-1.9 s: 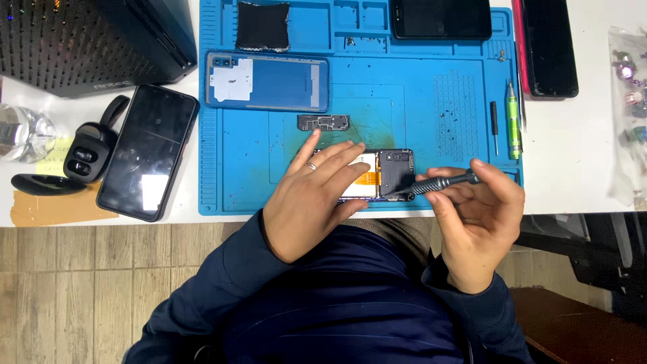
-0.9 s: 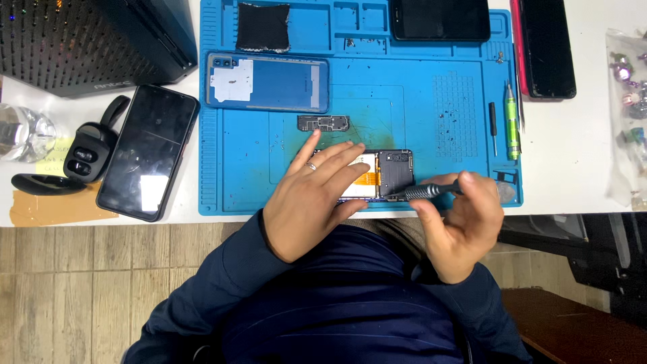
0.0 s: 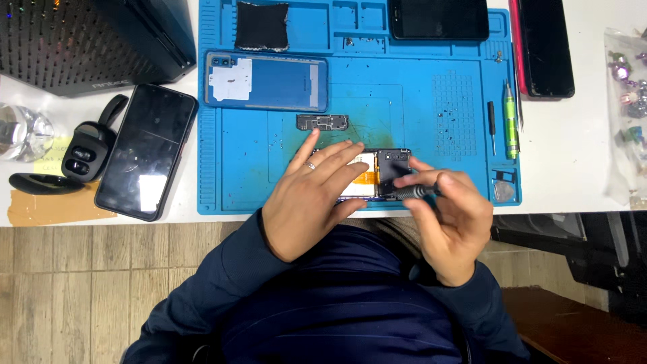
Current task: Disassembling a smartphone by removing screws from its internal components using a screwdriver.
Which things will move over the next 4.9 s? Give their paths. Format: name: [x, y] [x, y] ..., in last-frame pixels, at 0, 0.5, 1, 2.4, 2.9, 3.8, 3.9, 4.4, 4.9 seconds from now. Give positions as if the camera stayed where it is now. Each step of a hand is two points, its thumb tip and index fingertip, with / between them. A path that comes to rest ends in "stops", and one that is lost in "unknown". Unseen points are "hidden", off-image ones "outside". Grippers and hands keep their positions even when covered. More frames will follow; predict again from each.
dark grey precision screwdriver: [412, 192] [415, 185] [410, 191] [414, 193] [413, 193] [441, 181] [445, 179] [460, 175] [467, 174]
right hand: [409, 199]/[444, 179] [417, 194]/[441, 169] [394, 199]/[438, 176] [414, 199]/[441, 179] [405, 203]/[450, 179] [430, 186]/[487, 162] [433, 186]/[491, 158] [446, 181]/[509, 158] [451, 179]/[511, 151]

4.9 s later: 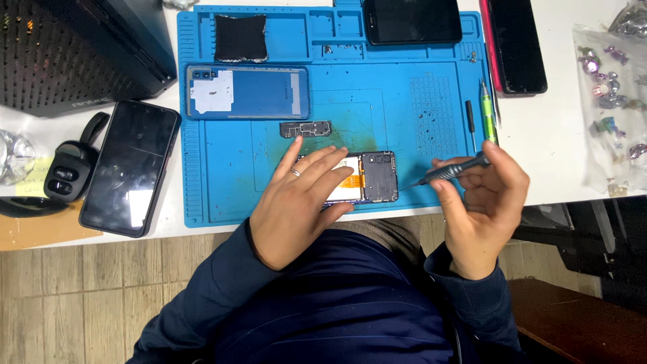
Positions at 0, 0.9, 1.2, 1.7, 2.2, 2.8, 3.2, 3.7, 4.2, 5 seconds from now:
dark grey precision screwdriver: [448, 172] [427, 192] [433, 195] [434, 193] [427, 198] [425, 206] [425, 211] [483, 192] [449, 187] [412, 249]
left hand: [353, 205]/[351, 172] [353, 205]/[352, 172] [352, 207]/[351, 172] [352, 206]/[351, 172] [350, 207]/[350, 172] [351, 207]/[350, 174] [352, 207]/[351, 174] [352, 208]/[350, 175] [369, 218]/[370, 180] [395, 200]/[393, 169]
right hand: [433, 178]/[487, 148] [427, 200]/[453, 174] [419, 201]/[473, 187] [431, 194]/[475, 181] [430, 203]/[463, 189] [412, 202]/[461, 207] [416, 204]/[459, 216] [459, 189]/[542, 178] [430, 190]/[496, 161] [396, 243]/[415, 252]

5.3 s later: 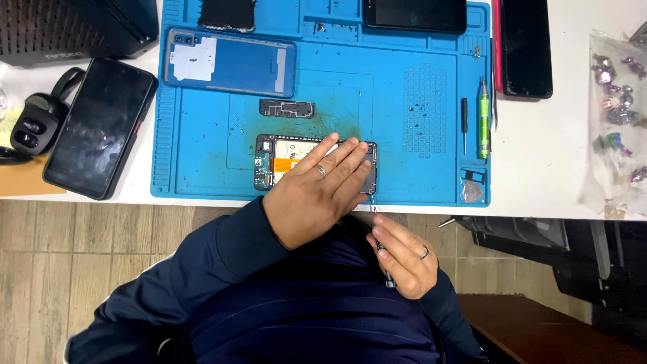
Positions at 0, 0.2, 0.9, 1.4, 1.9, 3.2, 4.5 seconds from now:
dark grey precision screwdriver: [381, 247] [379, 246] [363, 237] [365, 238] [363, 238] [380, 249] [418, 176]
right hand: [370, 238]/[382, 249] [368, 239]/[379, 250] [362, 239]/[358, 241] [360, 237]/[360, 243] [361, 245]/[357, 242] [365, 243]/[368, 243] [397, 180]/[457, 149]

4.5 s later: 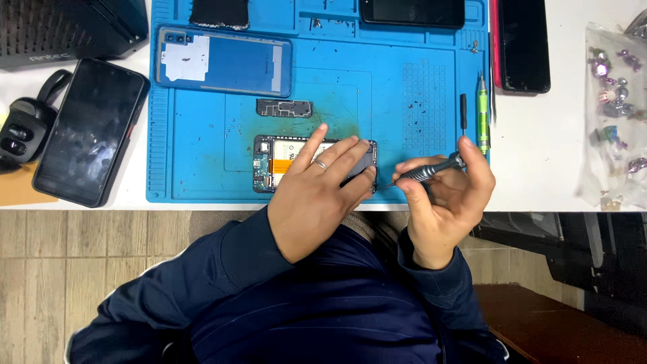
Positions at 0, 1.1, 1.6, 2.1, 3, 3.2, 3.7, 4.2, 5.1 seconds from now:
dark grey precision screwdriver: [423, 173] [362, 199] [437, 112] [510, 124] [438, 116] [443, 115] [404, 82] [354, 41] [344, 46]
left hand: [373, 189]/[373, 171] [352, 194]/[369, 169] [361, 195]/[368, 170] [364, 193]/[371, 172] [363, 193]/[369, 170] [359, 201]/[364, 188] [348, 199]/[360, 181] [343, 197]/[353, 184] [343, 195]/[353, 188]
right hand: [401, 178]/[463, 145] [375, 191]/[379, 200] [430, 126]/[441, 108] [506, 131]/[494, 112] [422, 126]/[430, 98] [432, 115]/[448, 96] [391, 94]/[439, 34] [347, 48]/[376, 1] [337, 53]/[361, 2]

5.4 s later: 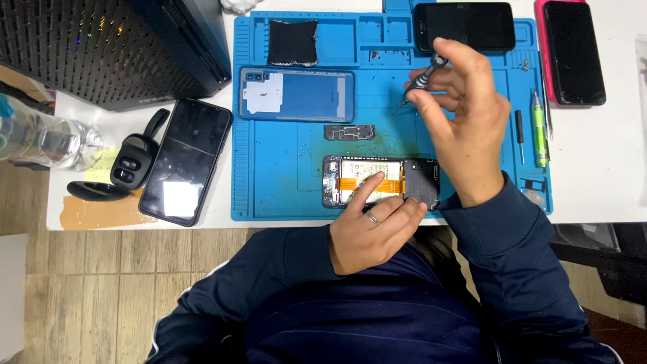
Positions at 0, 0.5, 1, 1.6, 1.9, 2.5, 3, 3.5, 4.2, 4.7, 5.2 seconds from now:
dark grey precision screwdriver: [420, 83] [487, 111] [492, 184] [490, 184] [490, 186] [479, 204] stops
right hand: [410, 89]/[438, 49] [475, 114]/[539, 73] [490, 187]/[534, 157] [487, 186]/[535, 159] [487, 190]/[535, 161] [479, 216]/[517, 187] [484, 211]/[512, 191] [462, 209]/[511, 190] [461, 210]/[514, 185] [467, 213]/[506, 193] [462, 210]/[518, 193]

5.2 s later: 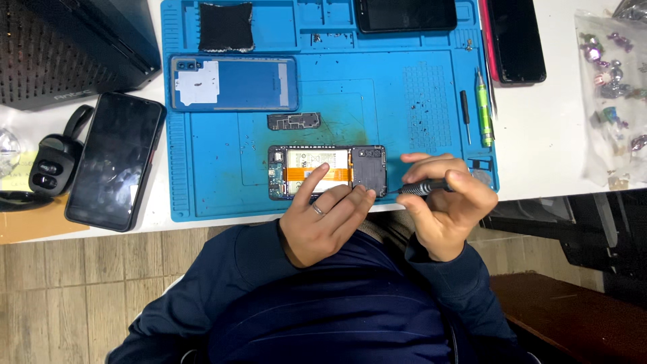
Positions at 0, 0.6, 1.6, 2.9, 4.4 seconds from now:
dark grey precision screwdriver: [419, 188] [418, 189] [442, 178] [424, 184] [425, 184]
right hand: [405, 197]/[452, 177] [402, 196]/[455, 176] [429, 183]/[486, 158] [413, 192]/[456, 165] [415, 190]/[461, 166]

